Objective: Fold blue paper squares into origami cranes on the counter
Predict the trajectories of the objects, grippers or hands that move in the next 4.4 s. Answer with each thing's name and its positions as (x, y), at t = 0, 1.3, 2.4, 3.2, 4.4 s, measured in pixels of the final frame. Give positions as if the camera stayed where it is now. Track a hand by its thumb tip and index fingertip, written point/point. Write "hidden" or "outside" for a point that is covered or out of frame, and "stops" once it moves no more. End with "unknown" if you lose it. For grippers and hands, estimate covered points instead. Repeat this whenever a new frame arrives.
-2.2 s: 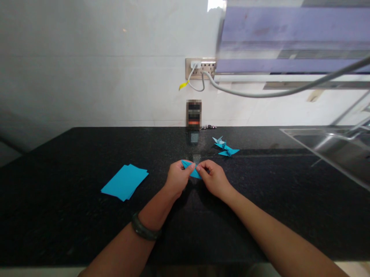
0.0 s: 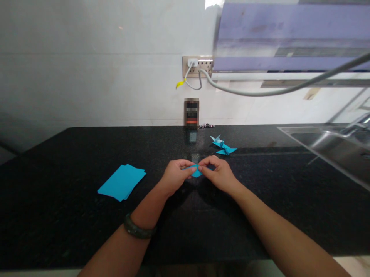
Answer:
left hand: (199, 169)/(197, 168) (198, 168)/(196, 169) (197, 168)/(197, 171) (191, 162)/(191, 162) (199, 172)/(194, 166)
right hand: (200, 167)/(199, 168) (200, 167)/(199, 169) (201, 168)/(201, 172) (200, 166)/(200, 157) (200, 168)/(197, 169)

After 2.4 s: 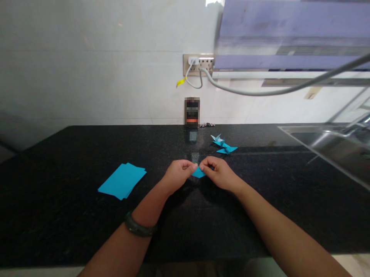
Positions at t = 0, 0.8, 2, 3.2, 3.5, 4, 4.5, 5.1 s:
partly folded blue origami paper: (198, 172) (195, 163) (195, 165) (194, 163) (193, 163) (193, 165) (196, 167) (196, 171)
left hand: (197, 167)/(197, 170) (191, 160)/(191, 161) (199, 171)/(195, 165) (199, 166)/(194, 164) (198, 165)/(193, 161) (195, 162)/(193, 165) (197, 166)/(199, 166) (194, 166)/(196, 170)
right hand: (201, 166)/(202, 170) (201, 164)/(200, 156) (200, 167)/(198, 168) (200, 166)/(199, 169) (200, 166)/(197, 167) (198, 167)/(194, 169) (200, 164)/(198, 166) (198, 167)/(199, 170)

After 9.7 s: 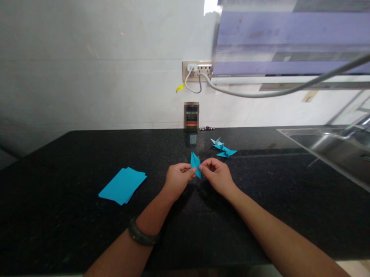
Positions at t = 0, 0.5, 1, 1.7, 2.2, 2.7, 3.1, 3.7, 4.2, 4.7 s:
right hand: (200, 167)/(201, 169) (201, 167)/(199, 171) (198, 168)/(191, 166) (197, 169)/(192, 169) (197, 170)/(193, 169) (199, 166)/(196, 168) (199, 167)/(198, 167) (198, 169)/(197, 168) (200, 167)/(199, 166) (201, 166)/(201, 161)

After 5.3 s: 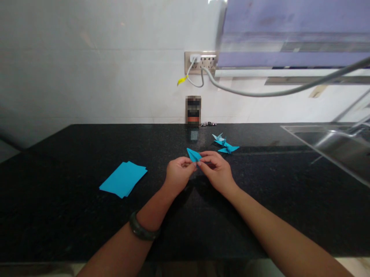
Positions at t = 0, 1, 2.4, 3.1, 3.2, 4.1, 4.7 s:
left hand: (198, 164)/(196, 165) (199, 164)/(199, 167) (194, 157)/(196, 164) (194, 161)/(195, 164) (195, 161)/(197, 166) (197, 161)/(198, 160) (201, 165)/(200, 165)

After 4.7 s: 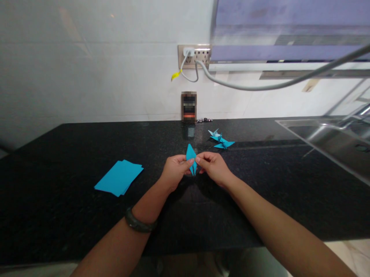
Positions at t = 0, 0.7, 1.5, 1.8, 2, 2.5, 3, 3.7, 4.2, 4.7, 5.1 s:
partly folded blue origami paper: (191, 158) (187, 158) (190, 156) (190, 156) (189, 156) (188, 157) (189, 158) (189, 159) (188, 158) (188, 159) (176, 153)
left hand: (197, 160)/(196, 161) (190, 155)/(192, 157) (191, 157)/(191, 158) (192, 159)/(192, 161) (192, 159)/(192, 160) (192, 156)/(190, 161) (193, 157)/(191, 163) (195, 158)/(192, 163) (192, 157)/(190, 162) (194, 158)/(191, 164) (183, 151)/(178, 158)
right hand: (194, 160)/(195, 164) (193, 162)/(195, 169) (197, 160)/(196, 165) (196, 160)/(197, 166) (195, 161)/(197, 167) (194, 162)/(194, 165) (195, 159)/(194, 162) (194, 159)/(194, 163) (190, 166)/(192, 170) (190, 167)/(194, 172) (193, 180)/(192, 182)

